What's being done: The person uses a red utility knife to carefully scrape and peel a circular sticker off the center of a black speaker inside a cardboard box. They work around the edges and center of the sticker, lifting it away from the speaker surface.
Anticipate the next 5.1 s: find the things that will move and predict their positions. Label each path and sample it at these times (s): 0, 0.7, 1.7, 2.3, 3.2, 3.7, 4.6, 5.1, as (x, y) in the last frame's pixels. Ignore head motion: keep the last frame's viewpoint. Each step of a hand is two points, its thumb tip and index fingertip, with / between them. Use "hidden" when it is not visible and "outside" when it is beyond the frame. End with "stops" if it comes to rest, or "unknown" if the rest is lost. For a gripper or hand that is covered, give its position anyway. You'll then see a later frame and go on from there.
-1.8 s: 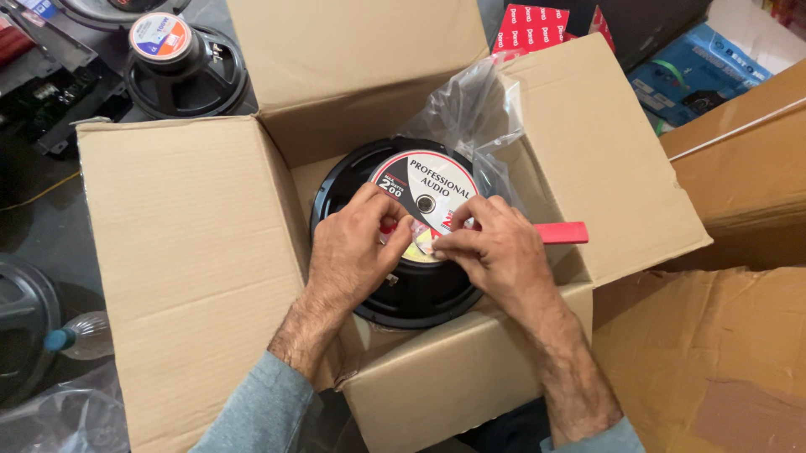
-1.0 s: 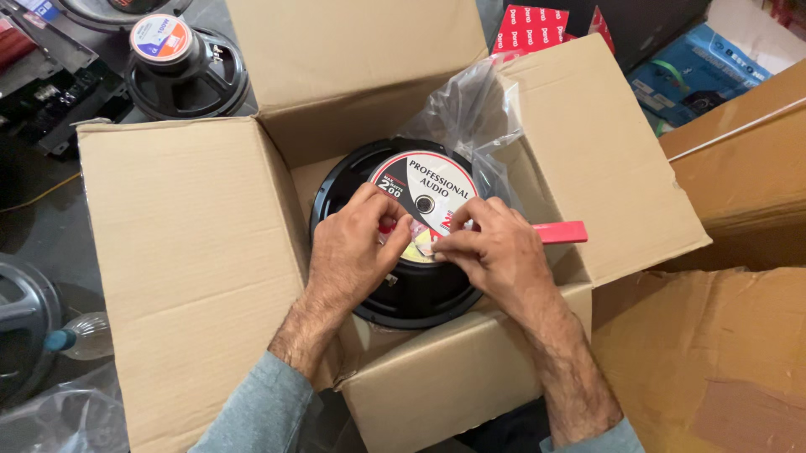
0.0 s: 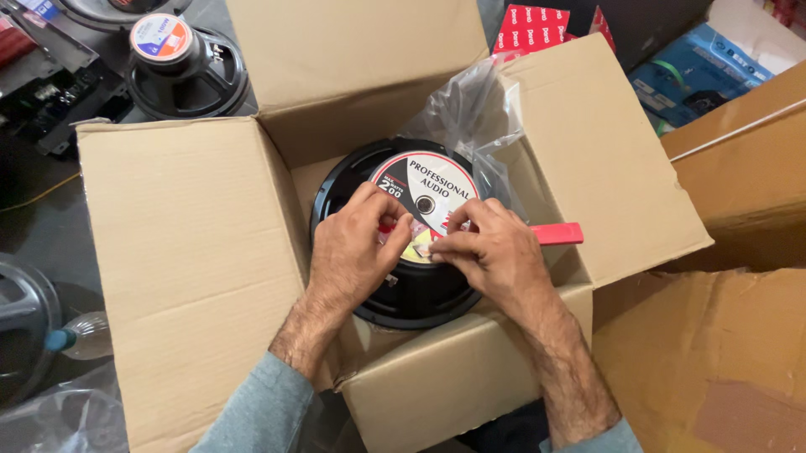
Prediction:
red utility knife: (533, 234) (530, 234) (542, 237) (546, 241) (549, 243) (550, 244) (507, 284) (452, 287)
round Professional Audio sticker: (423, 206) (424, 205) (423, 208) (423, 211) (424, 211) (424, 212) (409, 254) (410, 209)
left hand: (410, 219)/(397, 220) (417, 243)/(401, 236) (407, 234)/(394, 238) (411, 234)/(393, 246) (410, 234)/(396, 244) (413, 232)/(395, 242) (393, 273)/(378, 273) (392, 226)/(378, 232)
right hand: (429, 260)/(430, 249) (432, 257)/(432, 243) (446, 248)/(445, 236) (451, 251)/(450, 239) (451, 250)/(451, 239) (452, 249)/(452, 238) (516, 262)/(505, 270) (452, 290)/(453, 275)

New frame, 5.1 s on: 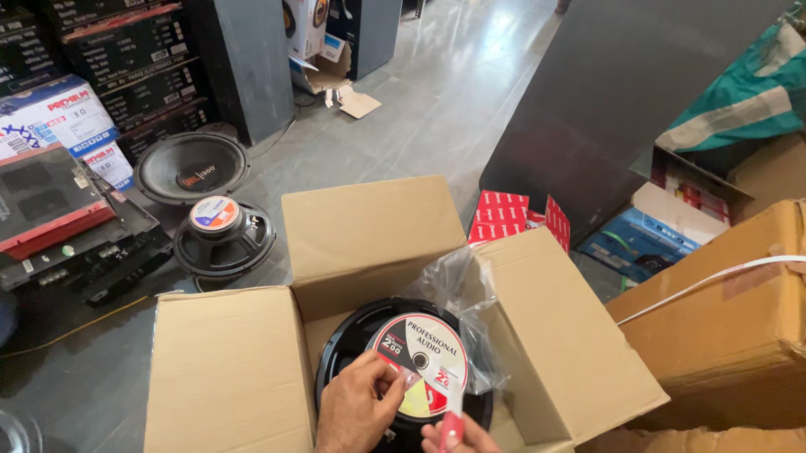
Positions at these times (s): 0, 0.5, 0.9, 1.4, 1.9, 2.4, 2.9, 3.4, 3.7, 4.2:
red utility knife: (452, 428) (431, 431) (430, 425) (423, 425) (419, 425) (408, 419) (419, 422) (413, 423) stops
right hand: (452, 431)/(452, 414) (430, 436)/(450, 415) (423, 437)/(445, 412) (415, 441)/(439, 409) (409, 439)/(436, 408) (401, 436)/(424, 401) (408, 437)/(436, 407) (407, 437)/(430, 404) stops

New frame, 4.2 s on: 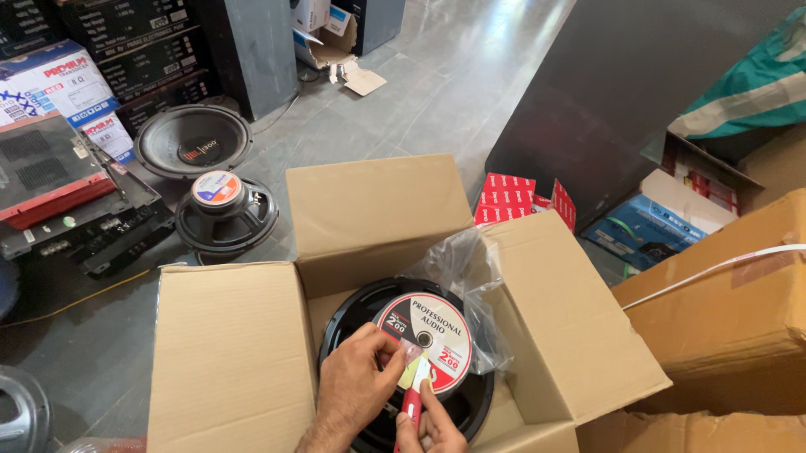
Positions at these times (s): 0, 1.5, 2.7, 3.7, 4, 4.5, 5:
red utility knife: (412, 404) (420, 411) (423, 406) (408, 417) (410, 417) (401, 414) (407, 420)

